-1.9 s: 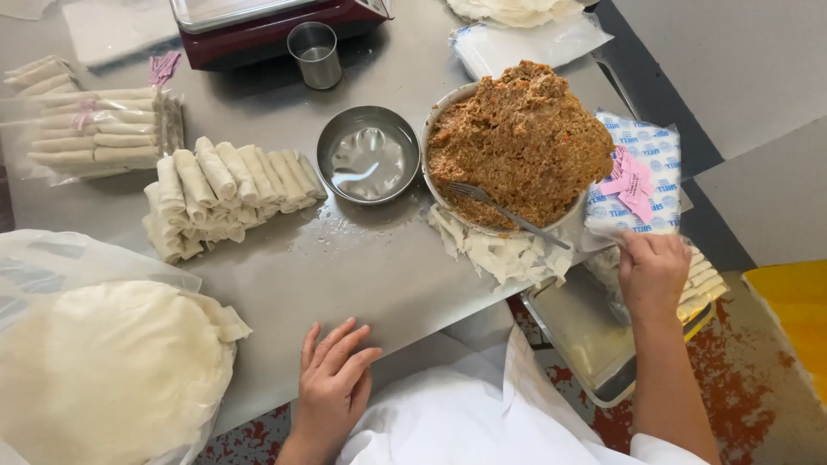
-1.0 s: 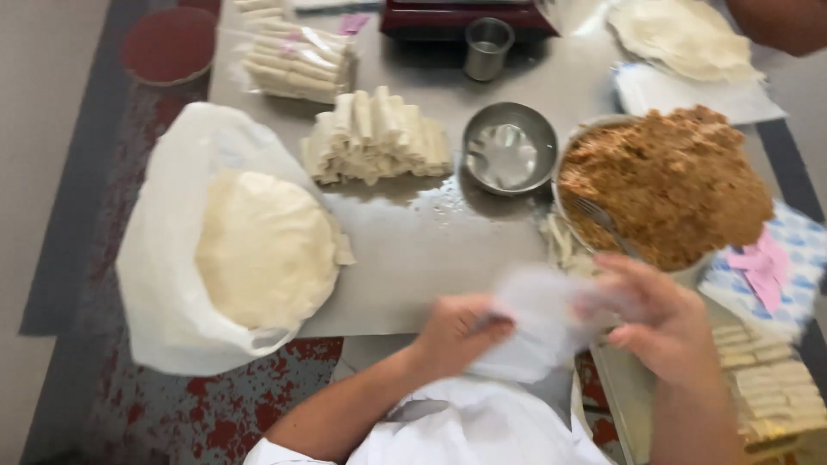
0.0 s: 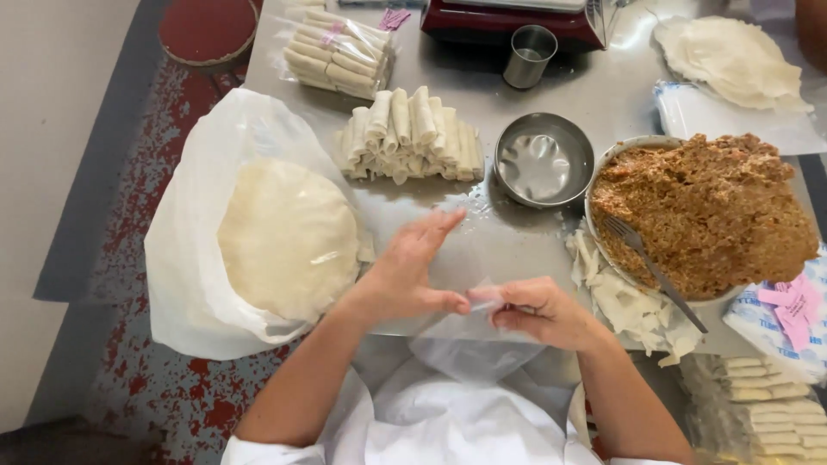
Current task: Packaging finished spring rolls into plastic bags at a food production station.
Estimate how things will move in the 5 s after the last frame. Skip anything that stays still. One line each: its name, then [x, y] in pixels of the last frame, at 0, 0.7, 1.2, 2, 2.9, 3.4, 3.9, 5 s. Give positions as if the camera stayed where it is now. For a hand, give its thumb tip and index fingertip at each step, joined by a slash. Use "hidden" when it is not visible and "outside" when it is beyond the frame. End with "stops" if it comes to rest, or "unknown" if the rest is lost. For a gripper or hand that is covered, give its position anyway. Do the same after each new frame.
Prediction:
clear plastic bag: [476, 338] [448, 270] [442, 275] stops
bunch of spring rolls: hidden hidden hidden [392, 126] [428, 153] [405, 147] [427, 148] [397, 159]
left hand: [467, 322]/[461, 214] [444, 295]/[449, 272] [403, 90]/[385, 90] [394, 124]/[382, 92] [430, 149]/[426, 131] [407, 142]/[400, 121] [419, 145]/[413, 121] [414, 144]/[408, 129]
right hand: [491, 318]/[475, 302] [483, 278]/[497, 254] [413, 110]/[432, 104] [443, 135]/[461, 117] [435, 156]/[442, 133] [447, 135]/[461, 114] [448, 150]/[460, 121] [425, 170]/[424, 148]

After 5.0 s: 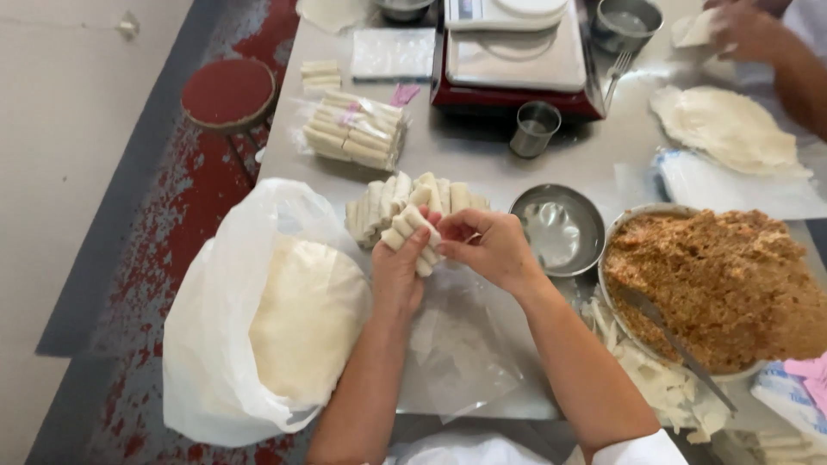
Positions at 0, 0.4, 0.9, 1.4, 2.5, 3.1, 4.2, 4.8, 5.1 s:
bunch of spring rolls: [413, 239] [427, 241] [414, 237] [433, 246] [428, 305] [424, 291] [466, 318] [497, 344] [551, 348]
left hand: [431, 226]/[423, 209] [450, 230]/[442, 212] [437, 232]/[424, 205] [456, 226]/[445, 231] [453, 289]/[446, 293] [440, 289]/[426, 278] [488, 318]/[472, 303] [490, 315]/[498, 319] [493, 418]/[477, 373]
right hand: [441, 249]/[440, 228] [452, 246]/[451, 220] [451, 192]/[452, 179] [454, 246]/[460, 215] [467, 298]/[472, 272] [478, 241]/[470, 230] [506, 316]/[519, 288] [483, 385]/[531, 317] [542, 388]/[585, 323]

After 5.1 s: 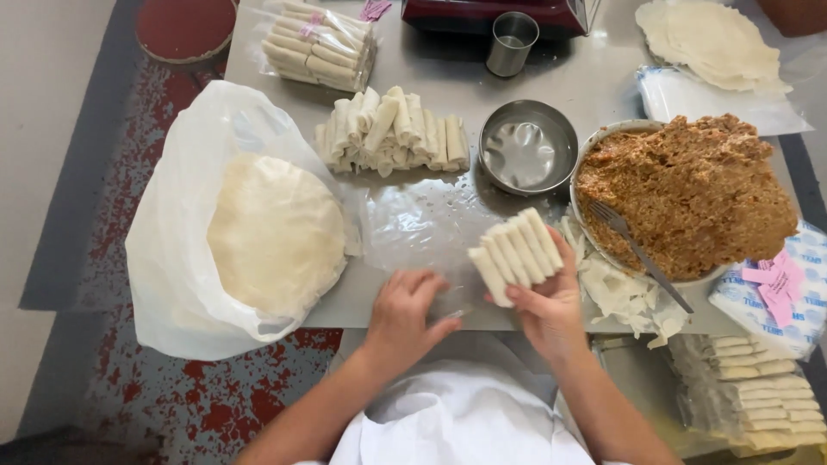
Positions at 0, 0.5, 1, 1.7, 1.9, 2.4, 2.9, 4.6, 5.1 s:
clear plastic bag: [424, 256] [438, 267] [437, 264] [426, 257] [446, 250] [490, 318] [485, 311] [501, 196] [540, 189]
bunch of spring rolls: [516, 256] [518, 339] [468, 336] [489, 301] [491, 289] [497, 306] [472, 315] [484, 206] [523, 189]
left hand: [461, 327]/[446, 286] [423, 316]/[422, 323] [426, 310]/[415, 319] [465, 336]/[459, 352] [482, 328]/[476, 347] [499, 297]/[494, 295] [510, 281]/[492, 271] [490, 246]/[524, 206] [504, 276]/[493, 283]
right hand: [506, 293]/[550, 230] [525, 371]/[531, 306] [476, 365]/[477, 302] [488, 329]/[513, 278] [491, 314]/[516, 273] [499, 327]/[490, 264] [492, 342]/[491, 312] [549, 248]/[574, 203] [501, 232]/[574, 184]

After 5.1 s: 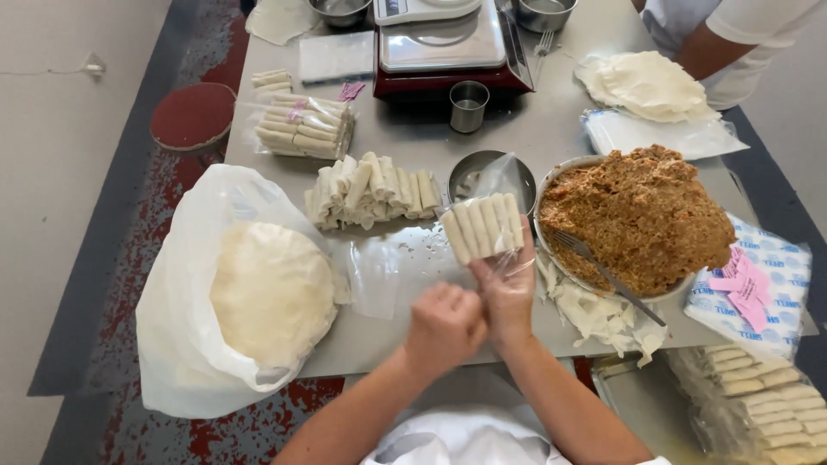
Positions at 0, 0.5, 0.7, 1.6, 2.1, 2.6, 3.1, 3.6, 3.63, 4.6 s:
clear plastic bag: [494, 226] [491, 291] [498, 335] [472, 333] [465, 328] [453, 312] stops
bunch of spring rolls: [483, 227] [471, 263] [463, 314] [446, 308] [445, 297] [430, 283] stops
bunch of spring rolls: hidden hidden hidden hidden hidden [347, 171] [324, 178] [326, 175] [324, 174] [375, 185]
left hand: [476, 308]/[466, 315] [500, 357]/[483, 354] [457, 312]/[444, 272] [405, 292]/[425, 266] [402, 300]/[424, 272] [356, 174]/[347, 164] [314, 166]/[323, 162] [329, 171]/[319, 157] [327, 171]/[317, 157] [377, 184]/[369, 171]
right hand: [465, 268]/[524, 219] [478, 295]/[499, 237] [493, 336]/[490, 286] [469, 360]/[453, 350] [454, 348]/[443, 339] [442, 268]/[443, 264] [363, 180]/[377, 163] [406, 176]/[416, 162] [408, 178]/[418, 166] [384, 185]/[394, 163]

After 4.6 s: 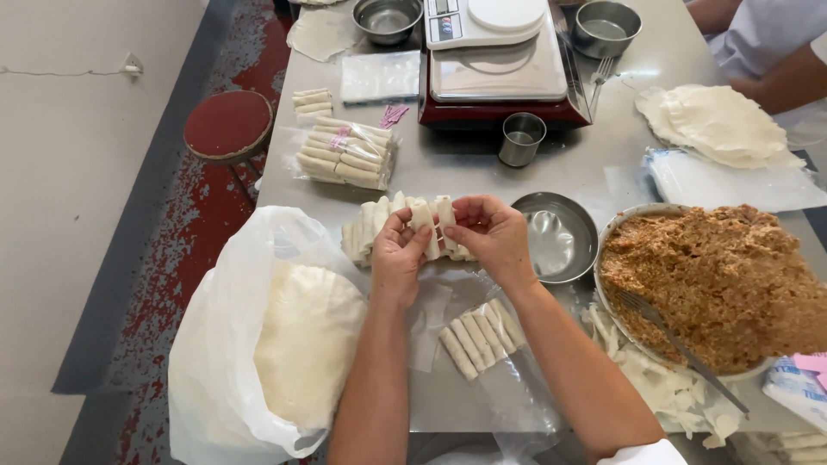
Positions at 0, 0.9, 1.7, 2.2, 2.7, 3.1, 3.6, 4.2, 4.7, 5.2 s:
bunch of spring rolls: [425, 227] [360, 220] [423, 225] [435, 225] [353, 219] [403, 221] [425, 225] [408, 230] [384, 222] [424, 235]
left hand: [428, 227]/[420, 211] [362, 216]/[352, 200] [416, 219]/[425, 201] [421, 220]/[427, 205] [345, 217]/[341, 202] [397, 219]/[387, 203] [416, 223]/[412, 205] [436, 219]/[424, 218] [413, 222]/[399, 205] [449, 229]/[438, 229]
right hand: [440, 233]/[452, 209] [451, 195]/[449, 191] [447, 227]/[456, 202] [440, 234]/[446, 209] [402, 213]/[406, 195] [426, 226]/[426, 207] [441, 232]/[447, 202] [430, 252]/[429, 209] [446, 213]/[447, 205] [446, 242]/[451, 214]

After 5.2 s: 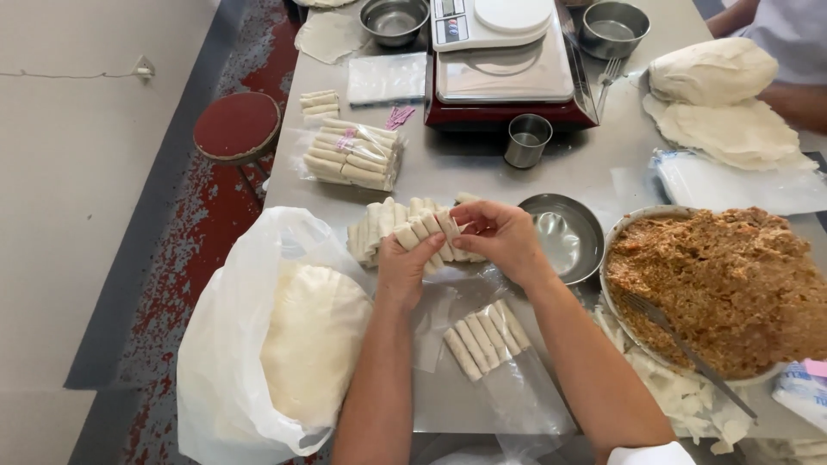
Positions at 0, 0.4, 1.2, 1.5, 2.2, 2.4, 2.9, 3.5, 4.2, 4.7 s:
bunch of spring rolls: [428, 236] [430, 235] [374, 229] [379, 227] [404, 241] [412, 234] [388, 226] [428, 238] [430, 238] [398, 227]
left hand: [453, 231]/[443, 231] [452, 231]/[445, 229] [398, 223]/[383, 211] [407, 223]/[397, 215] [431, 227]/[418, 238] [439, 231]/[426, 237] [414, 226]/[401, 227] [442, 240]/[433, 235] [451, 236]/[440, 230] [425, 231]/[409, 224]
right hand: [450, 244]/[456, 216] [452, 238]/[455, 215] [420, 215]/[424, 204] [412, 210]/[421, 196] [431, 230]/[439, 205] [432, 235]/[435, 212] [426, 207]/[425, 200] [445, 245]/[449, 215] [460, 244]/[466, 218] [446, 243]/[439, 230]

